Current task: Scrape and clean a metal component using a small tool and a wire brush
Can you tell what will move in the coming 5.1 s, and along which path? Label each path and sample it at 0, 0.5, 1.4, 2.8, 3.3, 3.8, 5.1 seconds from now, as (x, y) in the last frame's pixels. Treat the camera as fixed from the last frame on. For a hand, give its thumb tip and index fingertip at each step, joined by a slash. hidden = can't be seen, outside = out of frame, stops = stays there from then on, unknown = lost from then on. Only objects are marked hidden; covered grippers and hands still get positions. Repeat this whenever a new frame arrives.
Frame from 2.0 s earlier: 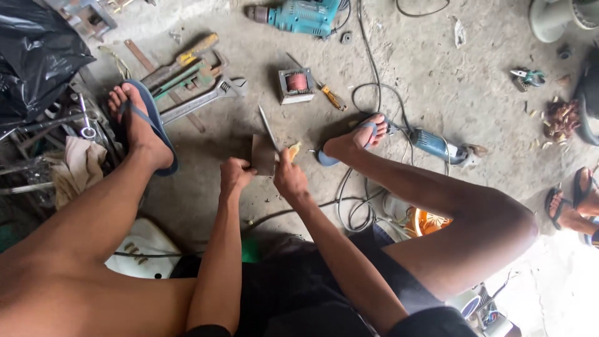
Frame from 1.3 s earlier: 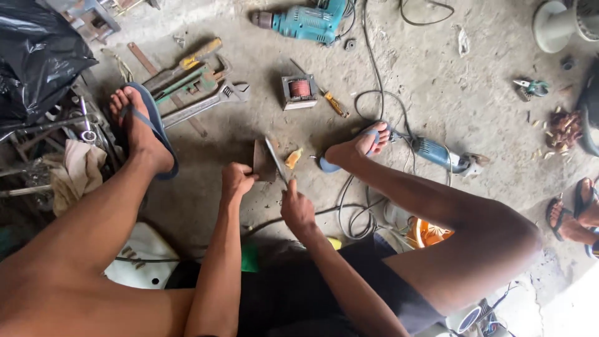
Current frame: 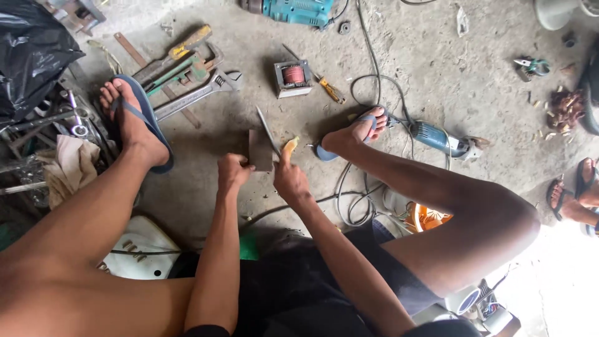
wire brush with yellow handle: (275, 147) (278, 149) (276, 134) (270, 127) (271, 135) (270, 135) (279, 168)
right hand: (275, 166)/(282, 159) (278, 166)/(286, 152) (277, 155)/(287, 142) (272, 142)/(280, 133) (273, 153)/(281, 147) (274, 151)/(281, 140) (278, 182)/(289, 178)

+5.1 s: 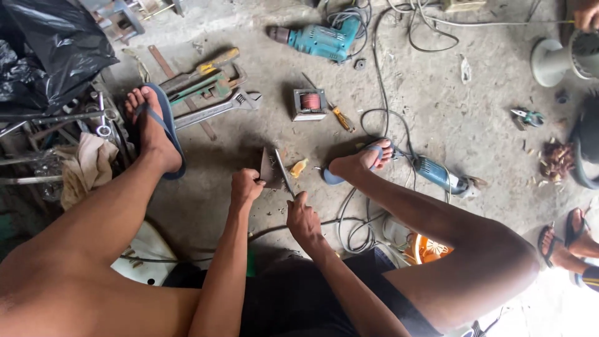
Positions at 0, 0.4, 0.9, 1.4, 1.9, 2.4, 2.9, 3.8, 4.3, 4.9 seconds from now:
wire brush with yellow handle: (289, 187) (289, 169) (294, 173) (293, 179) (288, 173) (288, 172) (291, 170) (357, 169) (370, 160) (370, 162)
small yellow sandpaper scrap: (298, 168) (298, 168) (298, 168) (298, 168) (298, 168) (298, 168) (298, 168) (298, 168) (300, 159) (293, 140)
left hand: (264, 185)/(259, 178) (264, 184)/(258, 176) (264, 185)/(258, 177) (263, 185)/(257, 177) (263, 184)/(257, 176) (263, 184)/(257, 176) (261, 183)/(254, 175) (283, 185)/(281, 165) (300, 167)/(299, 167) (298, 157)/(297, 144)
right hand: (287, 201)/(298, 198) (288, 183)/(299, 184) (291, 192)/(306, 188) (290, 193)/(302, 189) (286, 190)/(300, 182) (286, 187)/(298, 183) (288, 188)/(302, 180) (352, 176)/(352, 186) (368, 166)/(363, 178) (369, 167)/(364, 179)

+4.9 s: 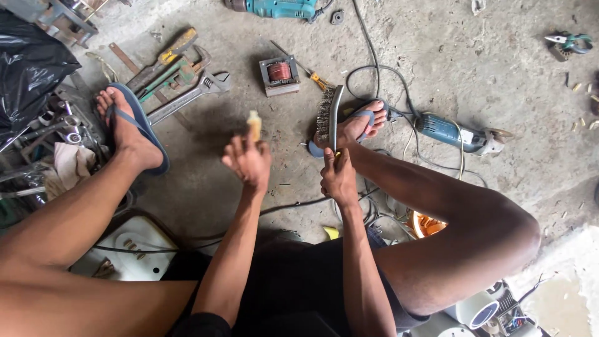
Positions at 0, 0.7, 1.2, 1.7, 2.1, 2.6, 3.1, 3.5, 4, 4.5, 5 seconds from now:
wire brush with yellow handle: (332, 140) (327, 140) (321, 144) (263, 163) (270, 167) (266, 162) (265, 162) (268, 173) (270, 167) (279, 169) (264, 139)
small yellow sandpaper scrap: (254, 124) (244, 123) (285, 137) (227, 144) (234, 147) (233, 145) (234, 149) (236, 148) (238, 147) (235, 143) (235, 141)
left hand: (264, 142)/(258, 129) (254, 141)/(249, 128) (278, 147)/(283, 139) (238, 152)/(234, 149) (242, 155)/(238, 151) (241, 157)/(237, 150) (242, 157)/(239, 153) (242, 158)/(238, 154) (243, 158)/(239, 153) (241, 153)/(238, 147) (243, 153)/(239, 148)
right hand: (329, 148)/(330, 160) (324, 149)/(325, 161) (319, 155)/(322, 167) (263, 177)/(273, 172) (271, 179)/(283, 168) (263, 178)/(275, 175) (263, 175)/(279, 166) (264, 184)/(276, 182) (266, 180)/(278, 177) (274, 181)/(284, 182) (266, 163)/(279, 152)

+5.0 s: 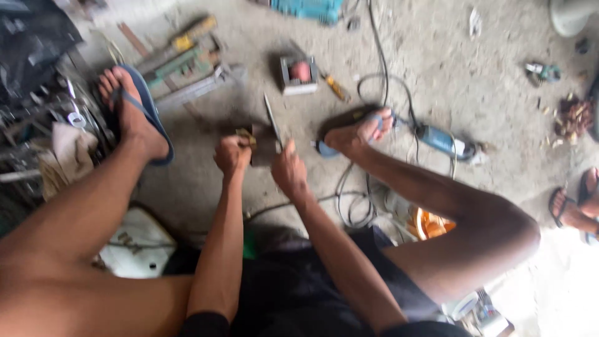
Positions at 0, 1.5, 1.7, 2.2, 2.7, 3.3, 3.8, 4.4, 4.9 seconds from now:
wire brush with yellow handle: (278, 137) (316, 155) (314, 153) (277, 126) (273, 121) (334, 145) (341, 144) (335, 147) (326, 150)
small yellow sandpaper scrap: (245, 137) (267, 111) (283, 116) (226, 142) (224, 146) (232, 149) hidden hidden hidden
left hand: (253, 149)/(248, 144) (280, 129)/(277, 128) (273, 133)/(277, 129) (231, 149)/(227, 148) (229, 152)/(221, 149) (277, 157)/(249, 132) (264, 151)/(242, 135) (269, 145)/(243, 138) (252, 136)/(232, 137)
right hand: (278, 160)/(292, 151) (310, 163)/(319, 167) (308, 164)/(316, 167) (276, 147)/(291, 139) (275, 141)/(282, 138) (331, 156)/(334, 165) (338, 154)/(339, 163) (331, 156)/(333, 165) (326, 158)/(328, 167)

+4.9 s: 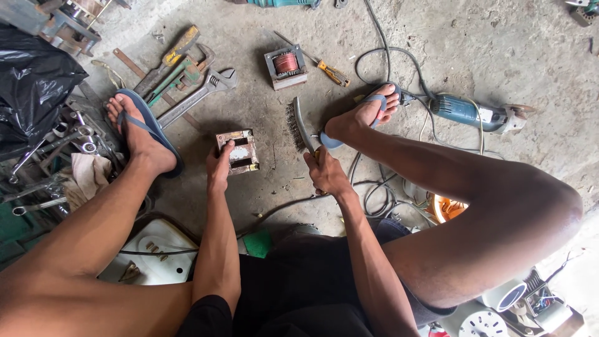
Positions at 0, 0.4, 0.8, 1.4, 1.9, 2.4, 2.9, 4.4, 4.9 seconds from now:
rusty metal transformer core: (238, 152) (246, 148) (254, 142) stops
small yellow sandpaper scrap: hidden hidden (225, 150) (221, 146) (223, 148) (243, 133) (246, 120) (253, 144) (289, 168)
left hand: (234, 141)/(221, 144) (254, 144)/(233, 141) (270, 148)/(246, 140) (245, 136)/(242, 142) (233, 154)/(231, 153) (255, 137)/(254, 140) (259, 137)/(256, 126) (260, 163)/(261, 141) (285, 179)/(290, 170)

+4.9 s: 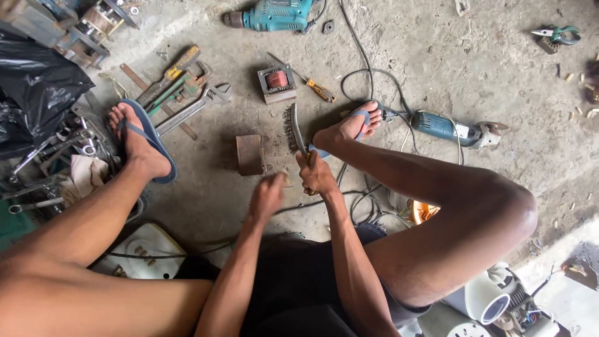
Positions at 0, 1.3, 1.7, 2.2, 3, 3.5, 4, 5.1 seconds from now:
small yellow sandpaper scrap: (285, 177) (268, 171) (221, 161) (219, 159) (217, 163) hidden hidden hidden
left hand: (281, 187)/(285, 179) (268, 178)/(269, 175) (248, 160)/(239, 155) (247, 153)/(240, 152) (271, 155)/(240, 140) (252, 151)/(231, 140) (246, 148)/(220, 139) (238, 150)/(237, 144)

